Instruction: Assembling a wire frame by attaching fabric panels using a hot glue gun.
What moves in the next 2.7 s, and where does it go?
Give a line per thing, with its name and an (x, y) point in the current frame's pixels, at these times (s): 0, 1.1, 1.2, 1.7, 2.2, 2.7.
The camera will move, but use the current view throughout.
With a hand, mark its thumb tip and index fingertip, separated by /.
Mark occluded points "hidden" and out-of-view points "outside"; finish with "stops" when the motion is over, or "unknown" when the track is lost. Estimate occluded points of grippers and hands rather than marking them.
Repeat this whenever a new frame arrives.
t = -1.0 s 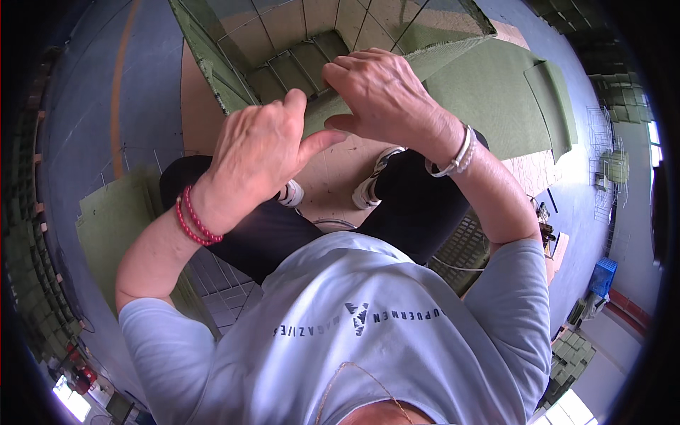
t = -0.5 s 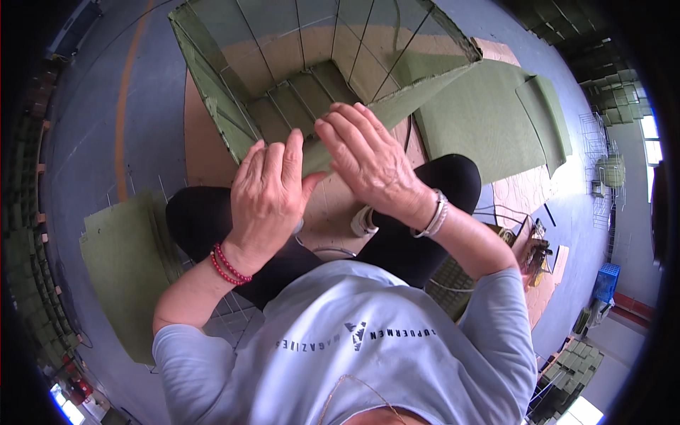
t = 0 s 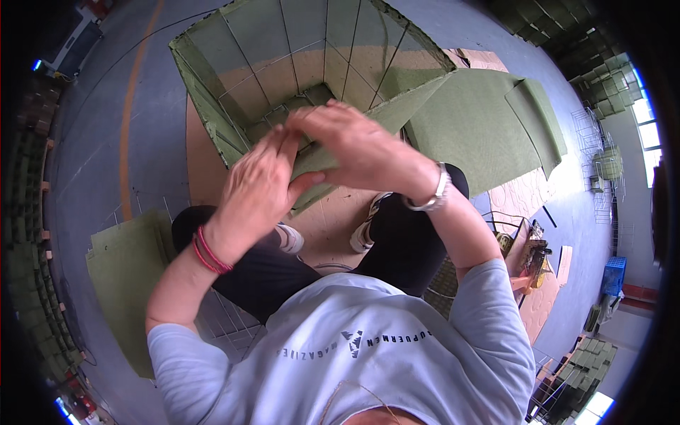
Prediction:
green fabric-covered wire frame basket: (308, 90) (308, 77) (302, 78) (294, 86) (307, 90) (315, 100)
left hand: (314, 173)/(292, 129) (370, 147)/(343, 115) (370, 145)/(344, 115) (309, 195)/(273, 166) (269, 212)/(250, 181) (186, 146)/(198, 135)
right hand: (313, 179)/(296, 125) (363, 147)/(368, 115) (364, 146)/(366, 115) (322, 170)/(335, 130) (321, 153)/(335, 134) (321, 160)/(322, 137)

